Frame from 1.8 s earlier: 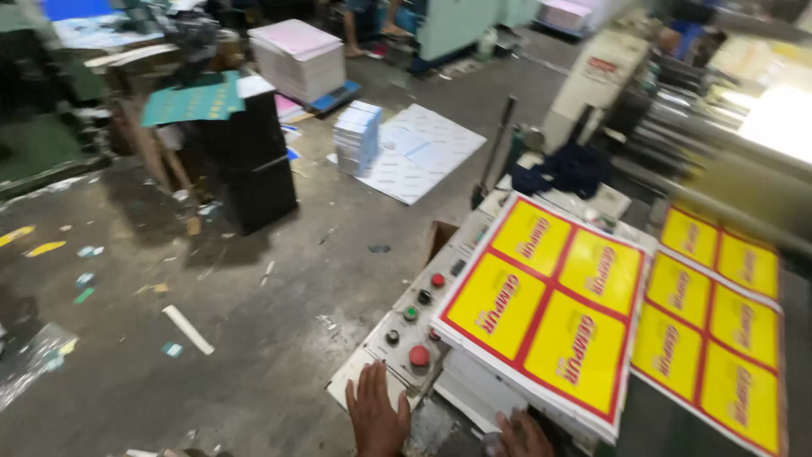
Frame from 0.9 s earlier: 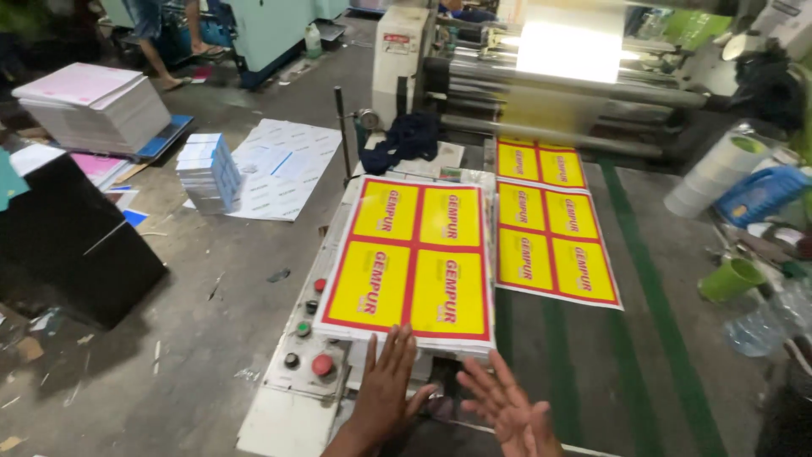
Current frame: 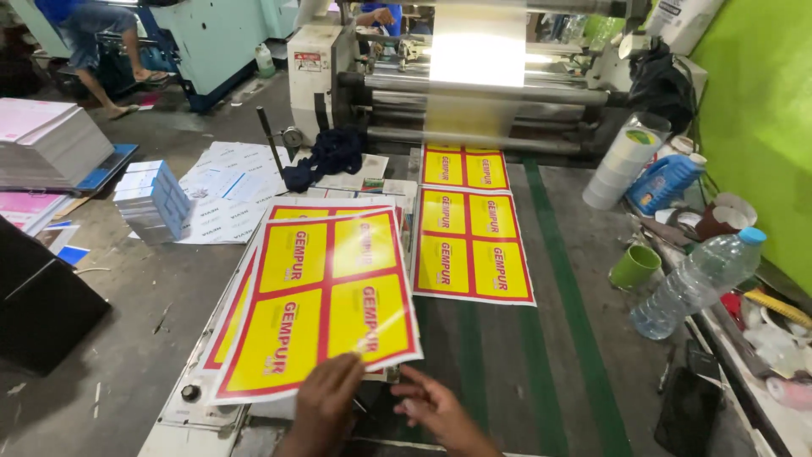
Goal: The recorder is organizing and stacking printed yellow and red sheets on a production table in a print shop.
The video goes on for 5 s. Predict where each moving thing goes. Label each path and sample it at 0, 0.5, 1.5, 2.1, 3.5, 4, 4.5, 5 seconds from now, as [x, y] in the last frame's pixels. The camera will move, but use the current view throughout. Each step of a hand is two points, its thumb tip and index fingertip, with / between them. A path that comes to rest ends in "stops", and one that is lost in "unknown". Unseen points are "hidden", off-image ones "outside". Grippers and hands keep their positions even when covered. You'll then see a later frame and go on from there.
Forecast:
yellow and red printed sheet: [324, 298] [354, 297] [471, 326] [489, 360] [492, 363] [491, 360] [477, 346] [462, 316]
left hand: [351, 381]/[356, 359] [374, 426]/[380, 399] [195, 387]/[172, 394] [194, 393]/[173, 403] [195, 402]/[174, 409] [191, 400]/[174, 404] stops
right hand: [410, 400]/[405, 372] [433, 378]/[428, 372] [546, 445]/[540, 436] outside outside outside outside [537, 411]/[532, 415]

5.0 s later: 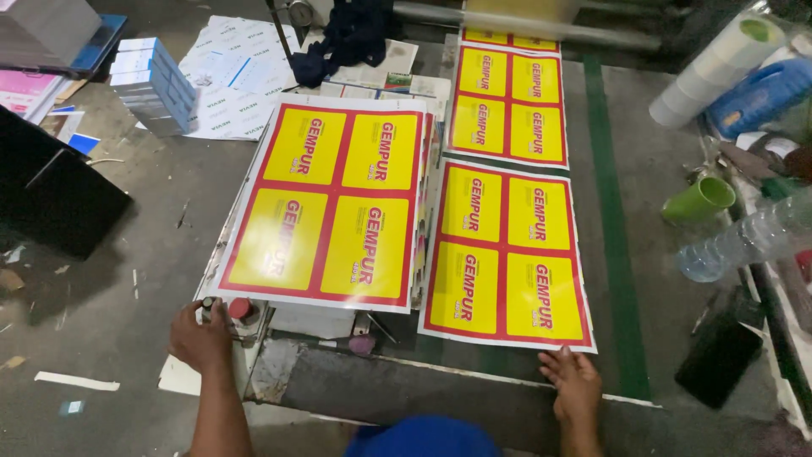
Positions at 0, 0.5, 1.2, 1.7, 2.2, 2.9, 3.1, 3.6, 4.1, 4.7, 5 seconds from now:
yellow and red printed sheet: [504, 251] [502, 231] [482, 66] stops
yellow and red printed sheet: [332, 194] [332, 194] [332, 194] [332, 194] [332, 194] [332, 194] [332, 194] [332, 194] [332, 194] [307, 193] [329, 198]
left hand: [218, 305]/[202, 309] [219, 305]/[202, 310] [208, 310]/[184, 312] [739, 191]/[800, 142] [778, 167]/[803, 141] [808, 217]/[798, 185] [705, 208]/[697, 203] [499, 239]/[497, 225] [455, 358]/[464, 298] [321, 305]/[316, 268] [342, 306]/[341, 275]
right hand: [564, 345]/[557, 348] [561, 321]/[555, 324] [567, 319]/[572, 316] [711, 219]/outside [709, 192]/[796, 180] [751, 189]/outside [758, 236]/[796, 216] [522, 299]/[505, 262] [493, 271]/[435, 271] [497, 310]/[478, 289] [452, 315]/[447, 304]

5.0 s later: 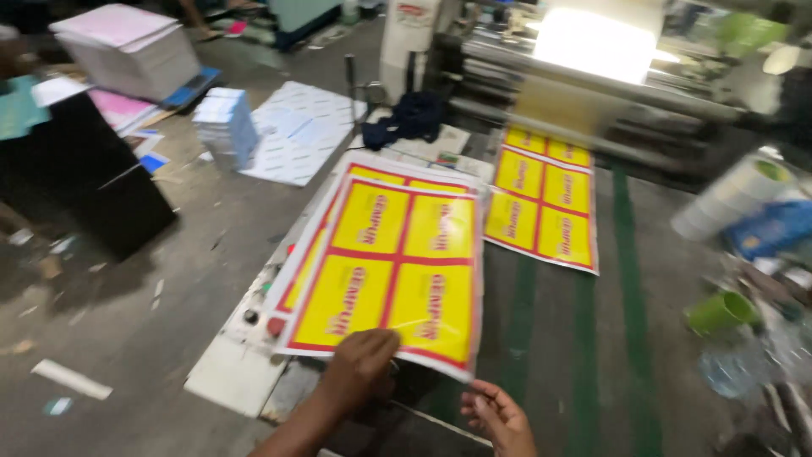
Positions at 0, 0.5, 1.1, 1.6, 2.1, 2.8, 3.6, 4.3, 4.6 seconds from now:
yellow and red printed sheet: [397, 264] [497, 292] [531, 309] [537, 287] [574, 235] stops
yellow and red printed sheet: [302, 273] [302, 273] [302, 273] [390, 248] [425, 259] [505, 325] [522, 357] stops
left hand: [391, 369]/[396, 338] [456, 388]/[458, 358] [389, 373]/[397, 341] [383, 358]/[394, 336] [436, 371]/[448, 348] [228, 333]/[214, 326] [243, 329]/[225, 334] [239, 326]/[226, 331] [245, 324]/[224, 324]
right hand: [482, 397]/[476, 384] [547, 393]/[552, 382] [564, 410]/[558, 407] [563, 377]/[556, 376] [479, 400]/[471, 382] [569, 446]/[572, 432] outside stops

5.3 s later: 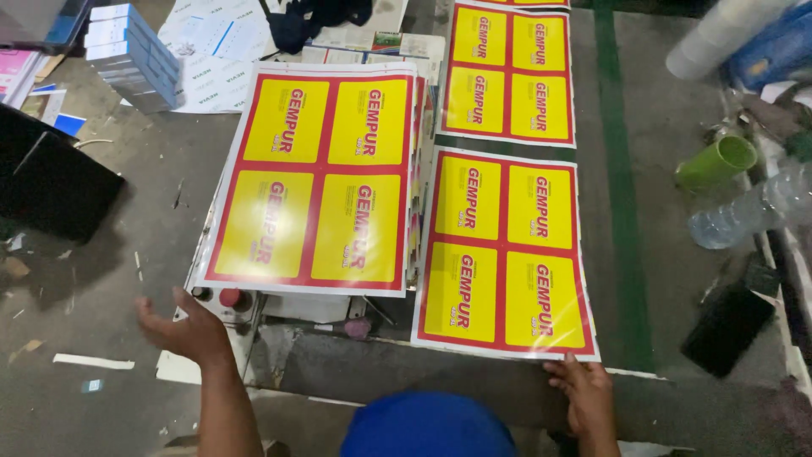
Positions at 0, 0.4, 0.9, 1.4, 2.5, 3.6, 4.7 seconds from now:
yellow and red printed sheet: [502, 248] [509, 216] [515, 187] [500, 30] stops
yellow and red printed sheet: [320, 173] [320, 173] [324, 176] [367, 212] [521, 264] [488, 39] [488, 39]
yellow and red printed sheet: hidden hidden hidden [247, 190] [317, 178] [328, 203] [414, 251]
left hand: [184, 292]/[150, 300] [368, 308]/[351, 260] [347, 295]/[355, 274] [427, 324]/[430, 295] [339, 293]/[345, 275] [380, 305]/[380, 287] [364, 289]/[349, 260]
right hand: [570, 356]/[569, 351] [579, 310]/[573, 307] [574, 270]/[567, 269] [467, 319]/[458, 303] [595, 367]/[592, 359] [534, 326]/[531, 315] [538, 325]/[531, 319]

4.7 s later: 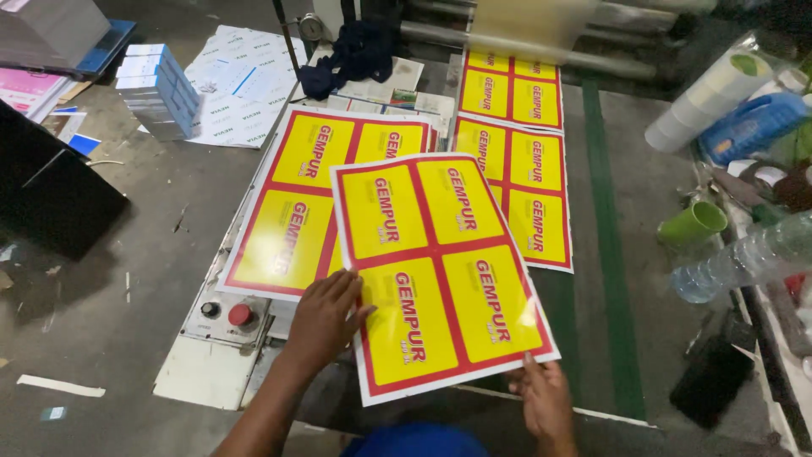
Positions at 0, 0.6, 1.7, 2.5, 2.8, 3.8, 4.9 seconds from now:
yellow and red printed sheet: [435, 260] [513, 287] [529, 83] stops
yellow and red printed sheet: [304, 197] [341, 201] [357, 217] [442, 264] [482, 280] [511, 300] [524, 91]
yellow and red printed sheet: hidden hidden [269, 223] [269, 223] [269, 223] [269, 223] [359, 201]
left hand: [369, 309]/[356, 281] [335, 295]/[342, 276] [387, 317]/[385, 300] [241, 282]/[226, 272] [208, 306]/[187, 308] [196, 291]/[160, 290] [357, 281]/[359, 264]
right hand: [527, 356]/[520, 350] [581, 404]/[578, 399] [532, 368]/[528, 360] [545, 361]/[548, 338] [568, 381]/[570, 366] [576, 420]/[574, 410] [513, 356]/[514, 343]

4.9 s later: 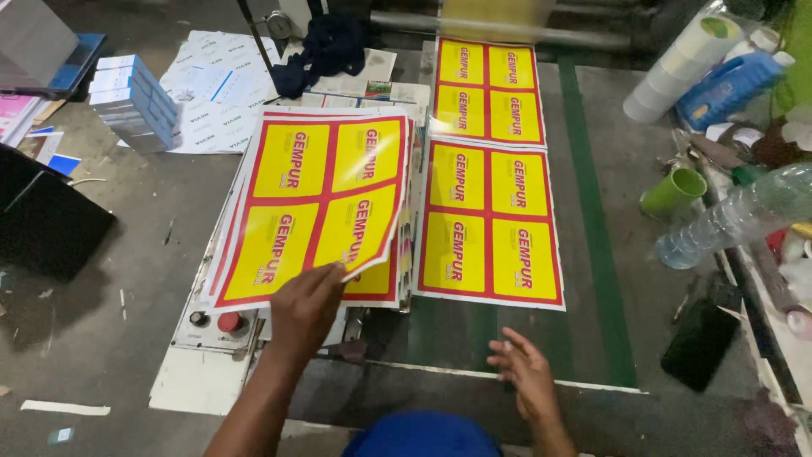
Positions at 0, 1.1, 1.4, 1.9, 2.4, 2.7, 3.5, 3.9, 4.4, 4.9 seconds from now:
yellow and red printed sheet: [324, 203] [484, 277] [493, 290] [480, 264] [464, 145] stops
yellow and red printed sheet: [374, 282] [374, 282] [314, 205] [314, 203] [336, 222] [374, 244] [488, 276] [498, 298] [487, 271] [483, 233]
yellow and red printed sheet: hidden hidden hidden hidden [236, 224] [236, 224] [236, 224] [309, 207] [312, 205] [330, 223]
left hand: [341, 284]/[341, 267] [343, 319]/[345, 293] [331, 300]/[335, 282] [337, 294]/[335, 281] [379, 319]/[380, 303] [444, 353]/[439, 329] [350, 317]/[342, 287] [336, 292]/[335, 278] [343, 291]/[340, 279] [385, 317]/[383, 303]
right hand: [506, 344]/[507, 331] [567, 377]/[564, 370] [572, 395]/[571, 386] [550, 355]/[547, 356] [514, 350]/[508, 340] [466, 336]/[459, 330] [565, 375]/[569, 364] [574, 402]/[576, 395] [554, 368]/[552, 366] [520, 358]/[518, 346]

